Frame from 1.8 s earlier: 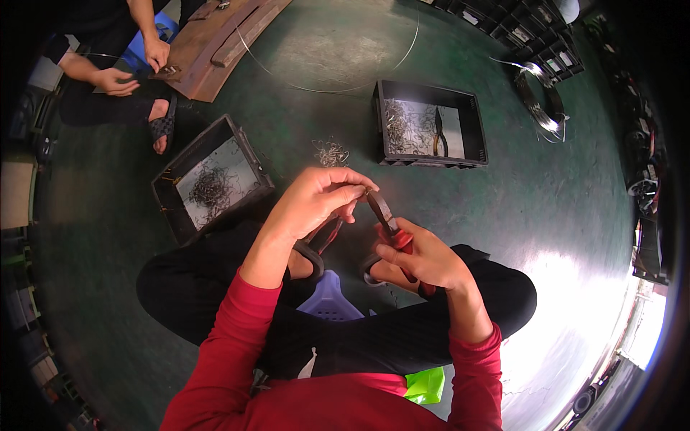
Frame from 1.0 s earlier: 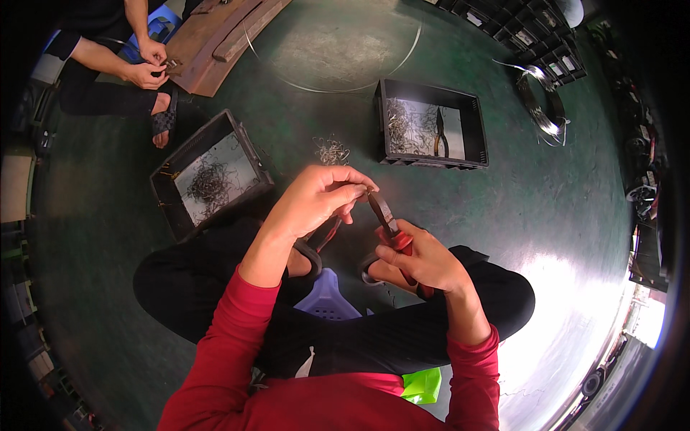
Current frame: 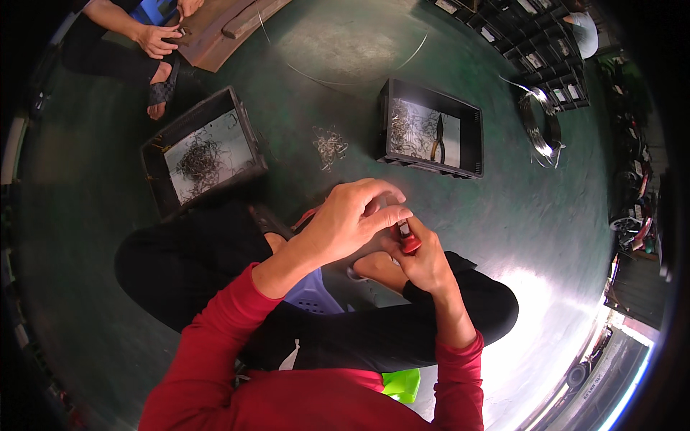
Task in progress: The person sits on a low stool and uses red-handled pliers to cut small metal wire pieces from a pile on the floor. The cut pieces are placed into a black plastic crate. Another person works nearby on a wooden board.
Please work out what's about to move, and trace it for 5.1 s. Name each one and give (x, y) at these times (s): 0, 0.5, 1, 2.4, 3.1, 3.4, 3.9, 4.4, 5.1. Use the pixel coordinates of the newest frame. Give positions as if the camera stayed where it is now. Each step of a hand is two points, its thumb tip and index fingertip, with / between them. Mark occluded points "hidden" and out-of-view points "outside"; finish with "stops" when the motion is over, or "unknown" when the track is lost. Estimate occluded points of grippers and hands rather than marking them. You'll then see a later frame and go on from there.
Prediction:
red-handled cutting pliers: (408, 239) (414, 243) (420, 243) (415, 240) (423, 221) (383, 239) (373, 233) (377, 233) (431, 221)
small bent wire piece: (384, 194) (392, 204) (400, 205) (395, 206) (376, 152) (362, 140) (372, 159) (379, 165) (377, 171)
left hand: (406, 214)/(402, 199) (379, 202)/(391, 209) (384, 205)/(404, 204) (383, 212)/(399, 205) (371, 158)/(378, 155) (361, 152)/(370, 147) (363, 158)/(369, 148) (368, 165)/(374, 157) (368, 177)/(371, 174)
right hand: (382, 249)/(398, 236) (392, 251)/(403, 243) (397, 248)/(409, 239) (412, 240)/(417, 226) (406, 228)/(398, 219) (369, 246)/(355, 241) (352, 241)/(345, 243) (355, 243)/(352, 245) (417, 227)/(434, 215)

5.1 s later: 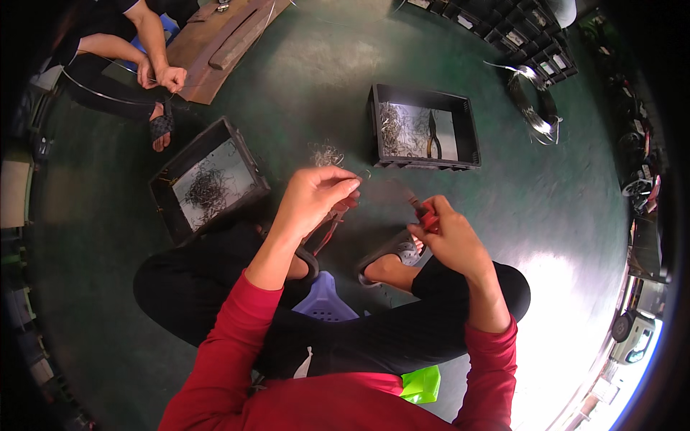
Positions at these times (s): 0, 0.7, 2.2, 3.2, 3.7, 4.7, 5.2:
red-handled cutting pliers: (425, 215) (478, 215) (425, 216) (403, 238) (409, 239) (411, 235) (411, 209)
small bent wire piece: hidden hidden (373, 145) (367, 194) (373, 206) (377, 207) (324, 152)
left hand: (354, 182)/(358, 179) (345, 111)/(343, 110) (367, 144)/(375, 141) (355, 197)/(374, 195) (356, 212)/(377, 208) (363, 218)/(382, 201) (325, 158)/(341, 159)
right hand: (412, 224)/(427, 210) (466, 215)/(482, 203) (411, 231)/(416, 216) (383, 257)/(395, 247) (382, 254)/(400, 240) (389, 225)/(403, 219) (389, 227)/(389, 225)

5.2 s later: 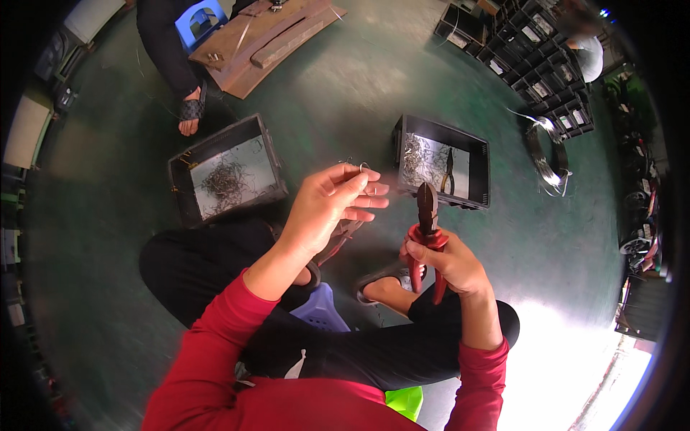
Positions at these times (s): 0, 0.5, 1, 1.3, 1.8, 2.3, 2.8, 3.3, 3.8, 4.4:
red-handled cutting pliers: (428, 234) (414, 233) (421, 229) (436, 225) (529, 235) (517, 235) (498, 221) (451, 226) (427, 243) hidden
small bent wire piece: (363, 167) (362, 161) (352, 164) (346, 162) hidden hidden hidden hidden hidden hidden
small bent wire piece: hidden hidden hidden hidden hidden hidden hidden (337, 154) (319, 158) hidden
left hand: (365, 173)/(376, 177) (363, 168)/(375, 162) (345, 158)/(363, 154) (333, 151)/(359, 153) (424, 101)/(422, 104) (330, 170)/(330, 169) (336, 170)/(332, 167) (332, 154)/(334, 151) (317, 162)/(321, 164) (334, 176)/(335, 178)
right hand: (406, 246)/(405, 245) (393, 249)/(388, 244) (401, 242)/(398, 235) (417, 237)/(412, 227) (516, 233)/(512, 217) (500, 239)/(504, 224) (483, 226)/(484, 213) (443, 238)/(441, 222) (436, 257)/(436, 244) (443, 243)/(447, 243)

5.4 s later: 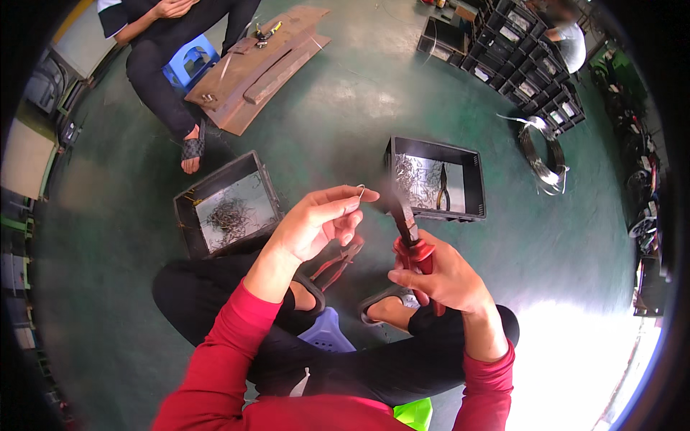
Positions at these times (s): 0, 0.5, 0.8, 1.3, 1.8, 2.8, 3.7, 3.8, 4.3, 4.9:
red-handled cutting pliers: (412, 246) (397, 256) (397, 257) (399, 259) (400, 258) (405, 256) (405, 259) (406, 259) (408, 258) (407, 252)
small bent wire piece: (361, 190) (358, 204) (359, 211) (363, 212) (364, 213) (375, 220) (372, 224) (373, 224) (378, 224) (376, 219)
left hand: (352, 199)/(371, 197) (346, 206)/(364, 202) (347, 211)/(366, 209) (352, 214)/(372, 210) (354, 215)/(371, 211) (366, 226)/(378, 217) (362, 231)/(384, 222) (362, 232)/(386, 220) (365, 229)/(387, 220) (365, 228)/(382, 215)
right hand: (393, 270)/(400, 253) (384, 276)/(378, 256) (383, 275)/(379, 254) (389, 277)/(387, 260) (384, 274)/(385, 259) (388, 269)/(398, 260) (388, 272)/(397, 266) (388, 273)/(397, 267) (391, 270)/(401, 264) (392, 261)/(404, 255)

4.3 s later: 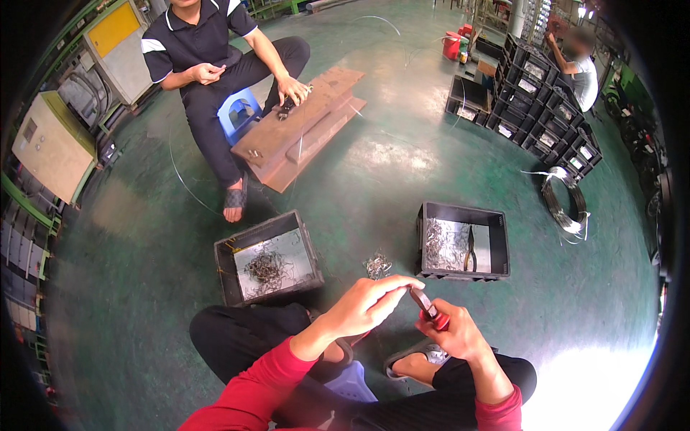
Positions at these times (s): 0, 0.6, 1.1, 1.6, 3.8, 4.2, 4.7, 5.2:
red-handled cutting pliers: (434, 316) (434, 311) (436, 313) (433, 314) (434, 325) stops
small bent wire piece: (410, 287) (408, 283) (409, 287) (409, 287) (408, 283) (405, 279) (400, 281) (400, 272)
left hand: (399, 291)/(418, 283) (398, 290)/(413, 279) (398, 294)/(416, 284) (400, 292)/(416, 283) (399, 287)/(403, 282) (398, 284)/(401, 279) (397, 284)/(399, 277) (392, 278)/(394, 252)
right hand: (418, 326)/(427, 322) (420, 319)/(430, 314) (421, 321)/(432, 315) (417, 319)/(429, 314) (437, 333)/(436, 322) (433, 339)/(439, 329) stops

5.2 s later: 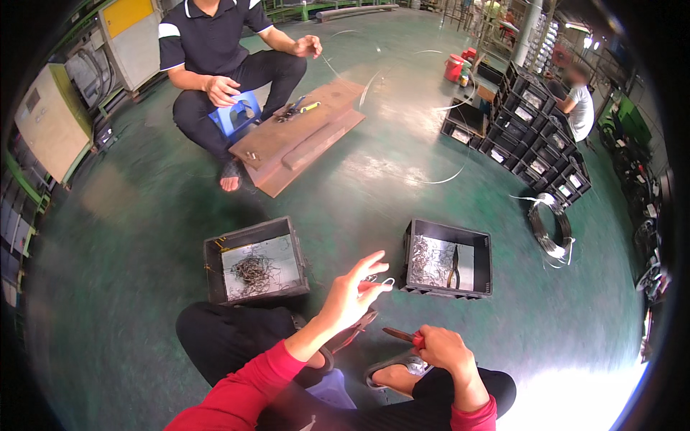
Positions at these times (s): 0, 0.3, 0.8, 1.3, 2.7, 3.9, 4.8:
red-handled cutting pliers: (415, 339) (414, 343) (404, 344) (396, 343) (401, 347) (429, 342) (428, 342)
left hand: (381, 288)/(384, 263) (381, 286)/(386, 269) (379, 291)/(383, 285) (376, 288)/(376, 286) (381, 290)/(380, 289) (366, 276)/(363, 275) (368, 283)/(364, 280)
right hand: (416, 348)/(421, 342) (415, 349)/(421, 342) (408, 350)/(413, 345) (402, 353)/(408, 344) (403, 354)/(407, 346) (429, 352)/(433, 341) (429, 353)/(429, 340)

